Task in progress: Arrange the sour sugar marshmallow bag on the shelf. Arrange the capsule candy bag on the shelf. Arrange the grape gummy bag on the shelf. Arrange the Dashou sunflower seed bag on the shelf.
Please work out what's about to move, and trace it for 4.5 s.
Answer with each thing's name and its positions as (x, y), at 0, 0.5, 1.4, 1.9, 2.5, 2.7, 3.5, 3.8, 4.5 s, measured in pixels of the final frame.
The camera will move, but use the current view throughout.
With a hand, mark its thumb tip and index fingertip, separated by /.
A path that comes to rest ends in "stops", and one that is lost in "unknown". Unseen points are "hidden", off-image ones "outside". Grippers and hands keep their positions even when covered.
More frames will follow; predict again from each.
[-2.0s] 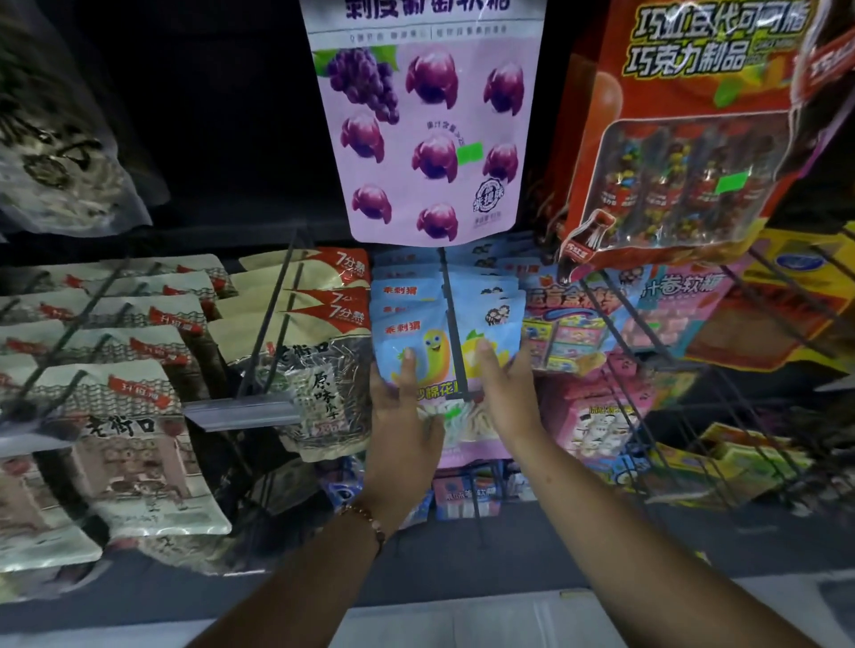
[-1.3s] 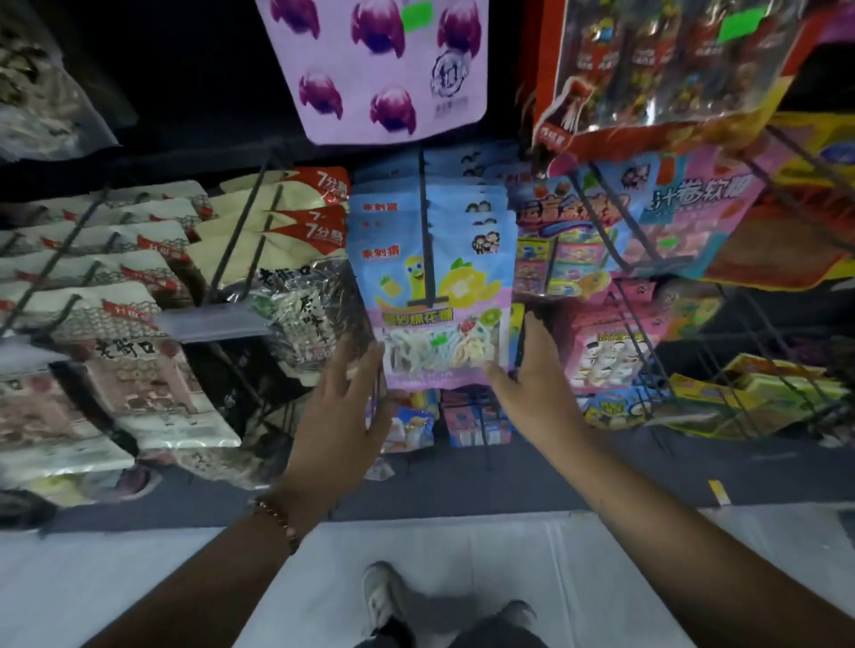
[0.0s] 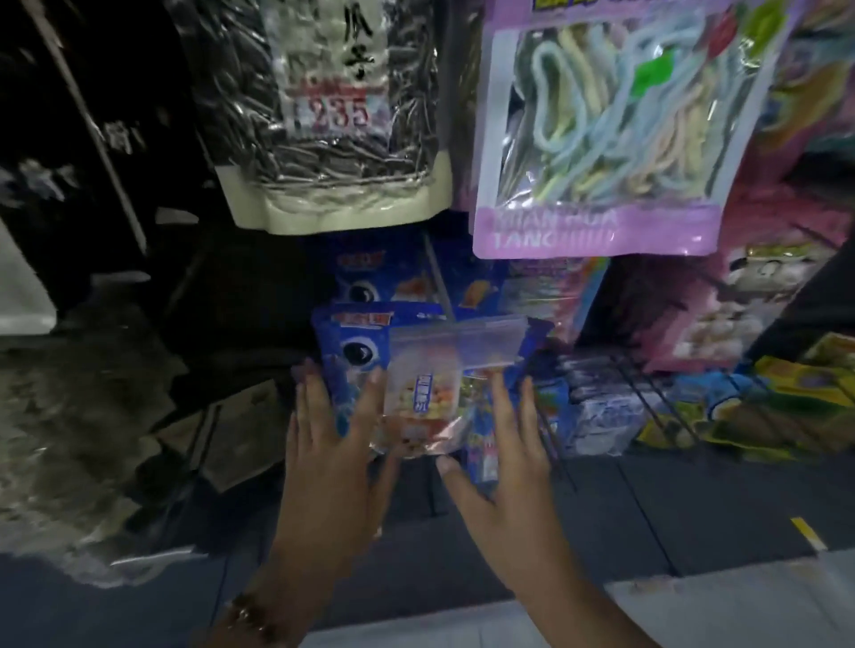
blue capsule candy bag: (421, 377) (422, 335) (441, 339) stops
purple grape gummy bag: hidden (351, 538) (351, 538) (335, 509) (338, 431) (342, 441) stops
left hand: (407, 439)/(374, 368) (428, 388)/(375, 326) (377, 596)/(363, 525) (332, 564)/(316, 504) (339, 472)/(329, 435) (339, 471)/(312, 442) (323, 525)/(294, 479) (283, 563)/(279, 498) outside
right hand: (438, 455)/(498, 368) (437, 367)/(481, 309) (435, 574)/(459, 494) (339, 594)/(337, 526) (336, 473)/(351, 424) (348, 452)/(380, 424) (345, 502)/(369, 468) (302, 546)/(325, 491) outside

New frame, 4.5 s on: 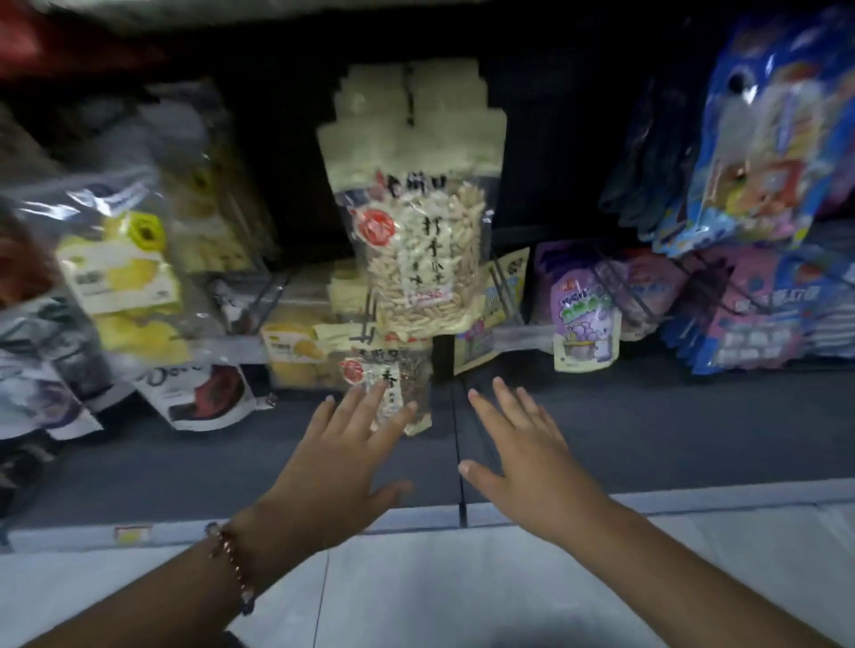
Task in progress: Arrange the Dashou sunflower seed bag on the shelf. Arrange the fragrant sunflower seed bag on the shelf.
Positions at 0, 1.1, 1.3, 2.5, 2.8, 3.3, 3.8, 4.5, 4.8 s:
Dashou pale sunflower seed bag: (417, 227) (425, 211) (424, 207) stops
fragrant dark sunflower seed bag: (381, 381) (381, 381) (381, 381) (381, 381) (381, 381) (385, 375) (393, 368) (395, 363) (391, 361)
left hand: (408, 483)/(402, 414) (430, 198)/(399, 135) (428, 207)/(368, 132) (385, 308)/(346, 249) (366, 446)/(358, 380) (373, 409)/(361, 350) (385, 359)/(375, 310) (390, 371)/(362, 355) (383, 371)/(346, 348)
right hand: (458, 455)/(470, 381) (432, 191)/(455, 160) (440, 201)/(493, 140) (439, 280)/(478, 227) (422, 422)/(432, 341) (388, 425)/(390, 363) (394, 356)/(401, 320) (393, 350)/(408, 341) (390, 351)/(427, 349)

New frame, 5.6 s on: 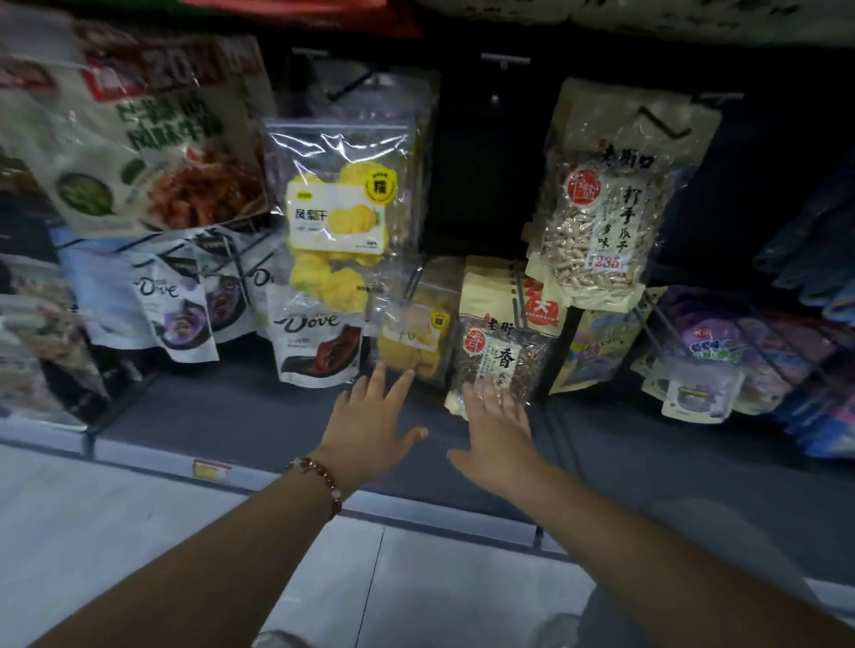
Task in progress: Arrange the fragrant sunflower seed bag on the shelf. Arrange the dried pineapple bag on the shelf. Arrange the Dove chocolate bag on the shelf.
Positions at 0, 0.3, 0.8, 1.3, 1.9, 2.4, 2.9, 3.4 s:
clear dried pineapple bag: (338, 218) (338, 218) (344, 216) (376, 179) (377, 164) (364, 177) stops
white and red Dove chocolate bag: (317, 337) (317, 337) (317, 337) (317, 337) (317, 337) (317, 337) (317, 337) (322, 320)
left hand: (427, 426)/(409, 363) (382, 404)/(363, 334) (340, 253)/(308, 163) (362, 209)/(340, 141) (366, 184)/(320, 157) (349, 251)/(334, 192) (304, 431)/(297, 352) (323, 344)/(321, 295)
right hand: (446, 444)/(466, 374) (413, 414)/(428, 323) (346, 252)/(364, 188) (380, 220)/(396, 174) (378, 165)/(401, 180) (384, 225)/(424, 180) (337, 426)/(338, 344) (313, 361)/(321, 304)

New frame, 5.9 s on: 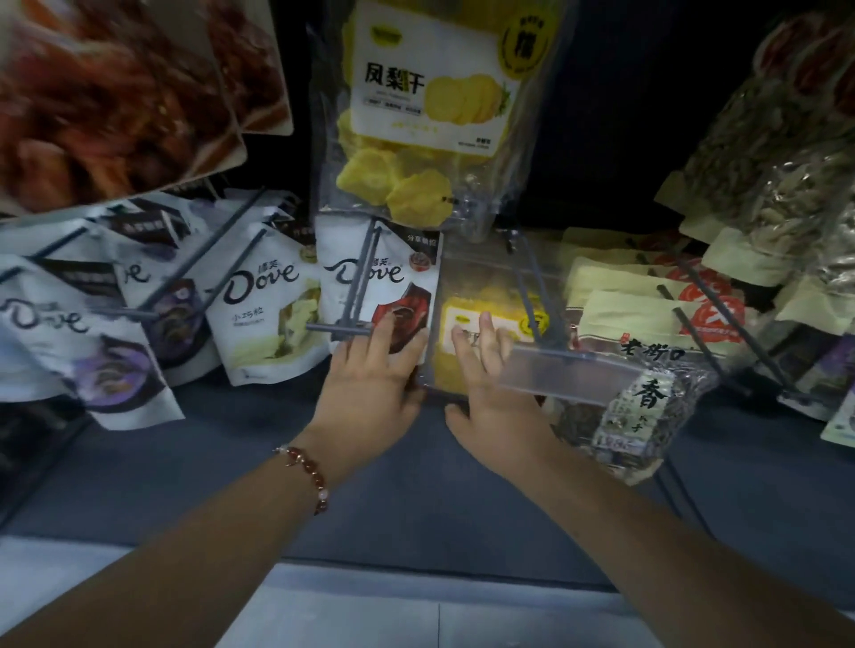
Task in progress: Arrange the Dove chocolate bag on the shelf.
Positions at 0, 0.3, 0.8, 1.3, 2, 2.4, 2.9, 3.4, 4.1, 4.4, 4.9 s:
white and red Dove chocolate bag: (378, 287) (378, 287) (378, 287) (399, 291) (386, 295) (394, 296) (403, 319) (389, 310) (396, 291) stops
white and green Dove chocolate bag: (267, 301) (267, 301) (256, 279) (291, 274) (276, 275) (272, 274) (272, 275) (265, 283) stops
left hand: (416, 394)/(416, 332) (332, 397)/(306, 324) (271, 334)/(246, 268) (290, 319)/(257, 261) (302, 362)/(304, 286) (310, 366)/(316, 290) (313, 364)/(314, 297) (326, 345)/(313, 287) (386, 299)/(345, 231) (371, 331)/(344, 261) (237, 474)/(228, 387)
right hand: (454, 403)/(463, 375) (371, 411)/(374, 332) (291, 363)/(264, 285) (344, 338)/(342, 273) (337, 371)/(339, 298) (401, 335)/(438, 302) (452, 330)/(441, 337) (428, 324)/(427, 332) (398, 296)/(447, 245) (398, 329)/(438, 248) (280, 446)/(289, 350)

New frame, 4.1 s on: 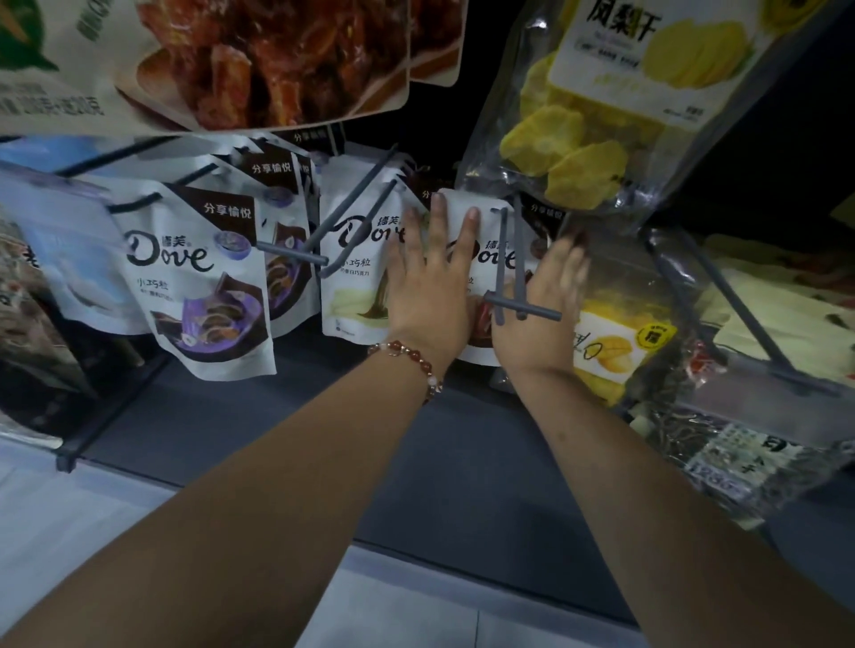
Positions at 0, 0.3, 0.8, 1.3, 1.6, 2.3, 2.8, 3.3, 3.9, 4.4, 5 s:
white and purple Dove chocolate bag: (198, 278) (198, 278) (198, 278) (202, 279) (226, 255) (228, 251) (244, 257) (230, 260) (230, 266) (234, 272) (241, 285)
left hand: (490, 285)/(463, 205) (466, 317)/(456, 237) (326, 446)/(329, 353) (217, 336)/(190, 257) (235, 309)/(222, 235) (214, 284)/(174, 251) (170, 241)/(172, 247) (145, 241)/(146, 239) (173, 259)/(187, 268) (174, 251)/(183, 241) (185, 241)/(219, 249)
right hand: (506, 283)/(573, 235) (507, 320)/(573, 236) (383, 426)/(401, 324) (209, 363)/(216, 268) (241, 328)/(251, 241) (261, 284)/(316, 245) (266, 276)/(295, 265) (270, 268)/(279, 245) (253, 266)/(267, 269) (234, 282)/(263, 248) (228, 297)/(273, 261)

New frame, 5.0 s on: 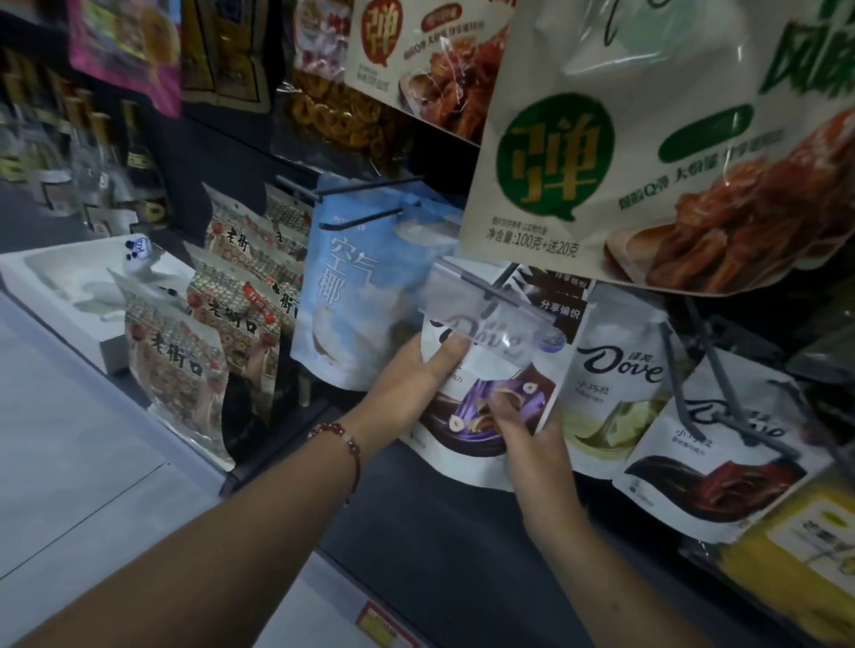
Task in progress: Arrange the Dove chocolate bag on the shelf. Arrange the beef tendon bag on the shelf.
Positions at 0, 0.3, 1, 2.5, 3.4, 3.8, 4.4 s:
white and purple Dove chocolate bag: (488, 381) (487, 373) (492, 350) (485, 347) (540, 290) stops
left hand: (466, 332)/(476, 342) (478, 385)/(459, 348) (467, 411)/(438, 336) (459, 407)/(447, 325) unknown
right hand: (485, 393)/(518, 364) (497, 387)/(516, 366) (466, 396)/(503, 369) (479, 437)/(513, 361) unknown

